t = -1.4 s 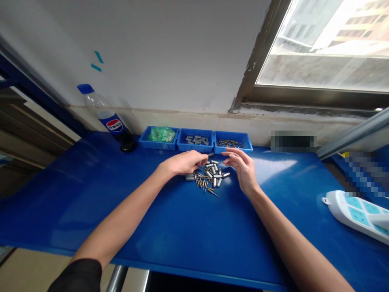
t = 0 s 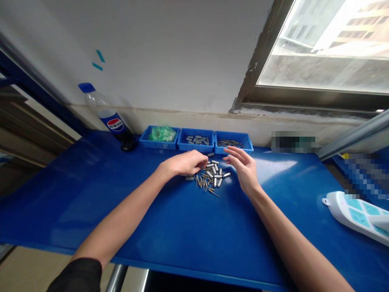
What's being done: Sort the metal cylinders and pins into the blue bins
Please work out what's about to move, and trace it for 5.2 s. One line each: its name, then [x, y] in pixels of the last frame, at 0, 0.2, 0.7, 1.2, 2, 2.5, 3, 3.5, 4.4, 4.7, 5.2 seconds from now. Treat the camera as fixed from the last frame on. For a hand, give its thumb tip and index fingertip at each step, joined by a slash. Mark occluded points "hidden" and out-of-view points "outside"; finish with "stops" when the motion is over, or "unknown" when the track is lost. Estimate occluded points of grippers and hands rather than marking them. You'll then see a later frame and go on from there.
thin metal pin: [203, 166] [205, 161] [214, 162] hidden hidden hidden hidden hidden hidden hidden hidden
thin metal pin: hidden hidden hidden hidden hidden hidden hidden [203, 168] [216, 162] hidden hidden
left hand: [198, 169]/[203, 171] [202, 163]/[208, 163] [213, 163]/[215, 158] [199, 174]/[205, 174] [210, 158]/[214, 160] [214, 161]/[213, 160] [203, 171]/[207, 170] [200, 169]/[201, 172] [212, 163]/[211, 162] [210, 174]/[207, 170] [203, 172]/[205, 173]
right hand: [229, 155]/[228, 148] [229, 156]/[227, 149] [217, 164]/[215, 161] [229, 155]/[231, 146] [225, 158]/[223, 152] [220, 162]/[218, 159] [229, 155]/[230, 146] [230, 154]/[229, 148] [219, 162]/[217, 161] [229, 154]/[230, 145] [229, 155]/[227, 149]

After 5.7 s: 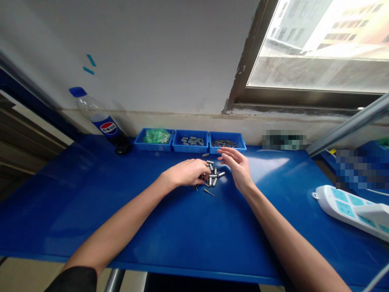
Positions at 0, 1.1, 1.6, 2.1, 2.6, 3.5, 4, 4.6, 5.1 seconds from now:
thin metal pin: [205, 178] [211, 161] hidden hidden hidden hidden hidden hidden hidden
thin metal pin: hidden [211, 193] [211, 193] [211, 193] [210, 190] [215, 157] hidden hidden hidden
thin metal pin: hidden hidden hidden hidden hidden hidden [202, 162] [210, 162] hidden
left hand: [203, 182]/[205, 182] [210, 162]/[210, 161] [206, 186]/[207, 184] [203, 179]/[203, 182] [211, 186]/[211, 189] [202, 167]/[203, 163] [200, 164]/[204, 163] [207, 164]/[208, 161] [201, 168]/[203, 172]
right hand: [223, 154]/[221, 149] [213, 163]/[212, 160] [223, 155]/[227, 141] [222, 155]/[223, 147] [223, 156]/[223, 148] [220, 157]/[220, 150] [221, 156]/[220, 149] [213, 162]/[212, 161] [222, 155]/[223, 144]

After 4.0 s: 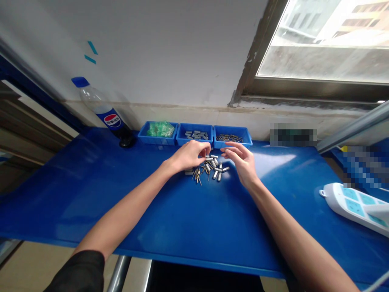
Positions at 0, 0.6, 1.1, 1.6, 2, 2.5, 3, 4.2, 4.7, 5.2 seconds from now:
thin metal pin: [207, 157] [215, 156] hidden hidden hidden hidden hidden hidden hidden hidden
thin metal pin: hidden hidden hidden [205, 157] [212, 157] [217, 156] hidden hidden hidden hidden
left hand: [205, 159]/[208, 157] [211, 158]/[213, 156] [205, 162]/[207, 167] [204, 158]/[203, 160] [208, 160]/[207, 161] [206, 162]/[205, 162] [199, 166]/[204, 167] [214, 156]/[212, 156] [186, 160]/[194, 160] [197, 156]/[204, 156]
right hand: [227, 150]/[225, 144] [218, 156]/[216, 156] [227, 150]/[229, 139] [227, 150]/[226, 142] [216, 159]/[214, 155] [217, 157]/[216, 154] [225, 151]/[226, 141] [221, 155]/[219, 154] [229, 149]/[231, 136] [226, 151]/[224, 145]

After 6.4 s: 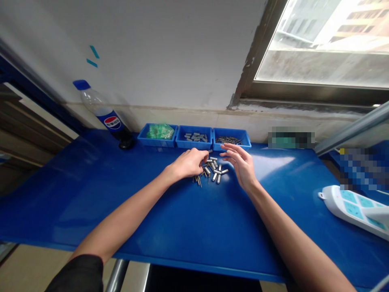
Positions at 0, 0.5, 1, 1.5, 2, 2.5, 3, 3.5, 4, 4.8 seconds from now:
thin metal pin: hidden hidden hidden hidden hidden hidden hidden hidden [208, 165] [214, 157]
left hand: [199, 168]/[205, 165] [209, 156]/[211, 156] [206, 163]/[207, 161] [196, 165]/[203, 164] [208, 155]/[211, 156] [208, 163]/[213, 155] [205, 170]/[206, 162] [206, 172]/[207, 165] [207, 166]/[211, 165] [212, 158]/[213, 153]
right hand: [228, 151]/[225, 145] [225, 153]/[220, 150] [221, 155]/[219, 152] [226, 153]/[225, 141] [223, 155]/[220, 148] [214, 163]/[211, 158] [228, 151]/[225, 145] [227, 152]/[223, 147] [226, 152]/[222, 148] [217, 160]/[214, 156]

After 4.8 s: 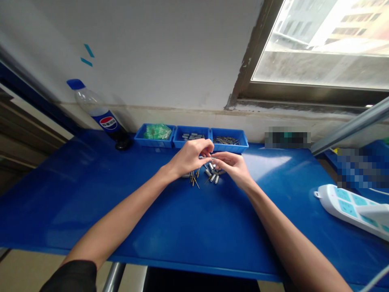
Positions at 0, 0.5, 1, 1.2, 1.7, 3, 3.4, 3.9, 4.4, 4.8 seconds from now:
thin metal pin: hidden hidden hidden hidden hidden [200, 176] [206, 160] [211, 158] [214, 159] hidden
left hand: [209, 158]/[211, 153] [198, 166]/[204, 165] [196, 169]/[199, 173] [198, 170]/[201, 171] [202, 167]/[202, 169] [196, 174]/[198, 178] [204, 161]/[206, 161] [211, 159]/[208, 159] [207, 164]/[205, 162] [203, 166]/[204, 168]
right hand: [214, 160]/[211, 157] [220, 155]/[218, 146] [221, 155]/[219, 145] [222, 155]/[219, 146] [222, 155]/[218, 147] [218, 158]/[218, 145] [217, 157]/[215, 152] [213, 162]/[216, 160] [217, 158]/[215, 158] [222, 154]/[222, 144]

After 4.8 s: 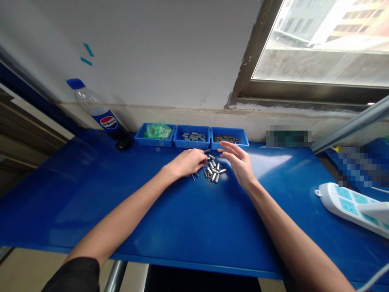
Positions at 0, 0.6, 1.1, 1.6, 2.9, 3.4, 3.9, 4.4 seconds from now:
thin metal pin: hidden hidden hidden [206, 175] [215, 157] hidden hidden hidden
thin metal pin: hidden hidden hidden hidden hidden [209, 177] [208, 156] [212, 159]
left hand: [203, 165]/[204, 167] [207, 160]/[208, 156] [206, 164]/[207, 163] [204, 175]/[204, 176] [208, 164]/[208, 161] [203, 171]/[205, 175] [207, 161]/[208, 155] [209, 162]/[209, 158]
right hand: [223, 153]/[222, 143] [216, 157]/[214, 155] [215, 157]/[214, 159] [224, 151]/[222, 143] [219, 154]/[217, 154] [225, 151]/[223, 142] [219, 155]/[215, 151] [215, 159]/[213, 157]

